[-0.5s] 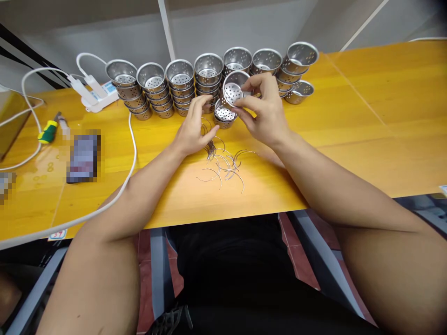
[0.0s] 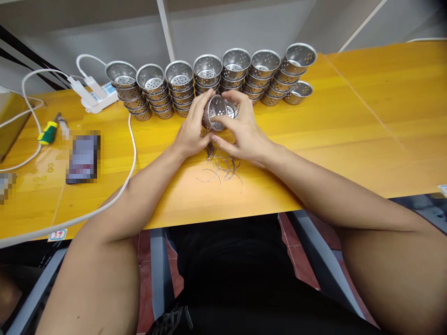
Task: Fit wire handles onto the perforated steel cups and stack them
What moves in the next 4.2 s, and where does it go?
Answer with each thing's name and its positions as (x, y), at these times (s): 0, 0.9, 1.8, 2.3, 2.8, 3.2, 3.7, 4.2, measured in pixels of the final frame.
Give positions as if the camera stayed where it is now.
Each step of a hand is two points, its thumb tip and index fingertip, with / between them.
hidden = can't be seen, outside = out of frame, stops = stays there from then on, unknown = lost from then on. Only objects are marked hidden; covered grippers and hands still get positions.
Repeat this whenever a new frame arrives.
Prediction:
perforated steel cup: (217, 113) (215, 117) (214, 113) (322, 34) (309, 82) stops
left hand: (219, 134)/(212, 92) (216, 131)/(220, 100) (219, 137)/(209, 95) (221, 140)/(217, 97) (218, 136)/(214, 100) stops
right hand: (211, 142)/(205, 122) (221, 132)/(227, 127) (226, 138)/(226, 122) (302, 65)/outside (292, 97)/(312, 73) (291, 103)/(319, 68) (237, 126)/(237, 115) (224, 125)/(225, 123)

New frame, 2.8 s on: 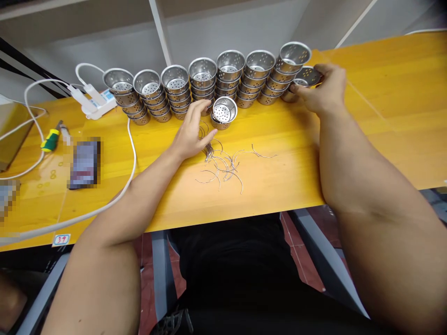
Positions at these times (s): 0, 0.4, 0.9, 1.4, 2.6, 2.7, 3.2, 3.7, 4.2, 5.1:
perforated steel cup: (224, 111) (224, 111) (224, 111) (221, 109) (210, 118) (210, 118) (210, 119) (205, 114) (206, 113) (279, 84)
curved wire handle: hidden hidden hidden hidden hidden (217, 113) (213, 113) (236, 101) (222, 147) hidden
right hand: (289, 95)/(308, 71) (288, 102)/(314, 66) (233, 127)/(233, 116) (221, 127)/(221, 125) (213, 139)/(205, 128) (213, 137)/(206, 124) (211, 138)/(211, 126) (220, 120)/(222, 113) (222, 154)/(220, 148) unknown

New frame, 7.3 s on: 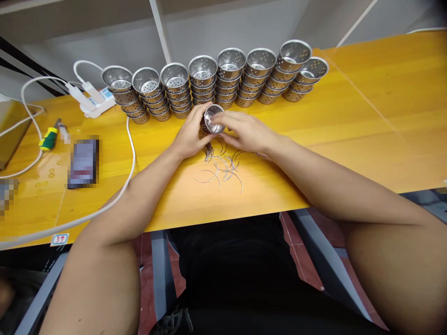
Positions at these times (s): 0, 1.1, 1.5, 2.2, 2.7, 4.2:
perforated steel cup: (214, 119) (212, 119) (208, 116) (219, 121) hidden (316, 60)
left hand: (215, 139)/(213, 104) (215, 137)/(213, 105) (214, 136)/(209, 103) (219, 145)/(212, 100) (215, 139)/(212, 101) (205, 123)/(204, 95)
right hand: (216, 138)/(205, 128) (215, 132)/(219, 127) (228, 130)/(226, 124) (216, 144)/(212, 106) unknown

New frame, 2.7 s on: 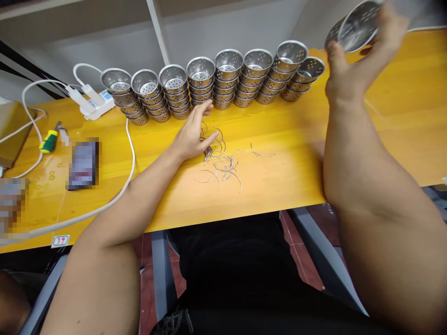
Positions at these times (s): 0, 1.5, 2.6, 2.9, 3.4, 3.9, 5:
perforated steel cup: (116, 81) (116, 81) (114, 84) (87, 60) (186, 109) (197, 116) (215, 135)
curved wire handle: hidden hidden hidden hidden hidden (208, 142) (220, 111)
left hand: (214, 139)/(210, 102) (204, 124)/(202, 96) (147, 90)/(122, 60) (97, 76)/(61, 42) (203, 123)/(184, 94) (209, 134)/(195, 102) (222, 153)/(221, 124)

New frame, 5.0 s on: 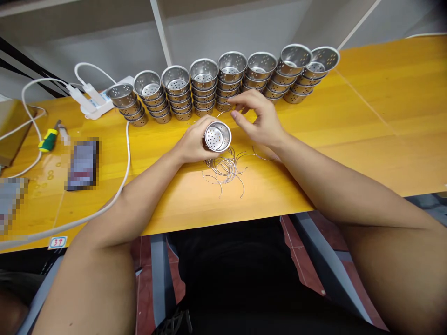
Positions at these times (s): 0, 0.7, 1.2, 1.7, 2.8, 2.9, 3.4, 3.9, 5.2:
perforated steel cup: (217, 138) (219, 138) (207, 124) hidden (208, 124) (209, 123) (212, 127) stops
curved wire handle: (223, 114) (219, 113) (234, 100) (228, 102) (220, 117) (220, 117) (219, 119) (219, 122) (214, 127)
left hand: (224, 155)/(223, 127) (225, 156)/(226, 127) (220, 146)/(208, 105) unknown
right hand: (224, 119)/(227, 112) (220, 124)/(216, 116) (237, 104)/(236, 106) (234, 107)/(231, 105) (218, 120)/(223, 122) (216, 121)/(223, 122) (215, 120)/(221, 123) (213, 119)/(219, 120) (217, 132)/(223, 125)

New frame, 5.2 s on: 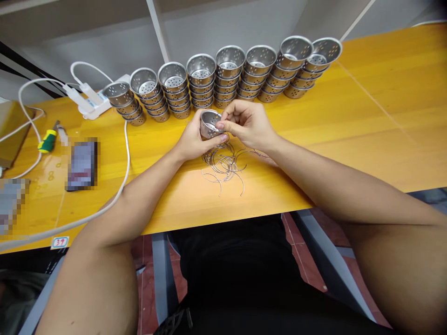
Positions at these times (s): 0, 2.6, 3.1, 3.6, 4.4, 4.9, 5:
perforated steel cup: (212, 125) (253, 117) stops
perforated steel cup: (119, 93) (119, 93) (117, 91) (105, 83) (204, 121) (197, 115) (198, 114)
left hand: (223, 144)/(217, 116) (127, 102)/(94, 73) (130, 86)/(101, 83) (123, 76)/(87, 73) (217, 138)/(204, 100) (212, 132)/(195, 98) (209, 131)/(195, 98)
right hand: (215, 129)/(221, 122) (269, 70)/(253, 96) (261, 75)/(247, 96) (254, 90)/(234, 96) (213, 150)/(209, 152) (217, 150)/(214, 155) (217, 149)/(213, 155)

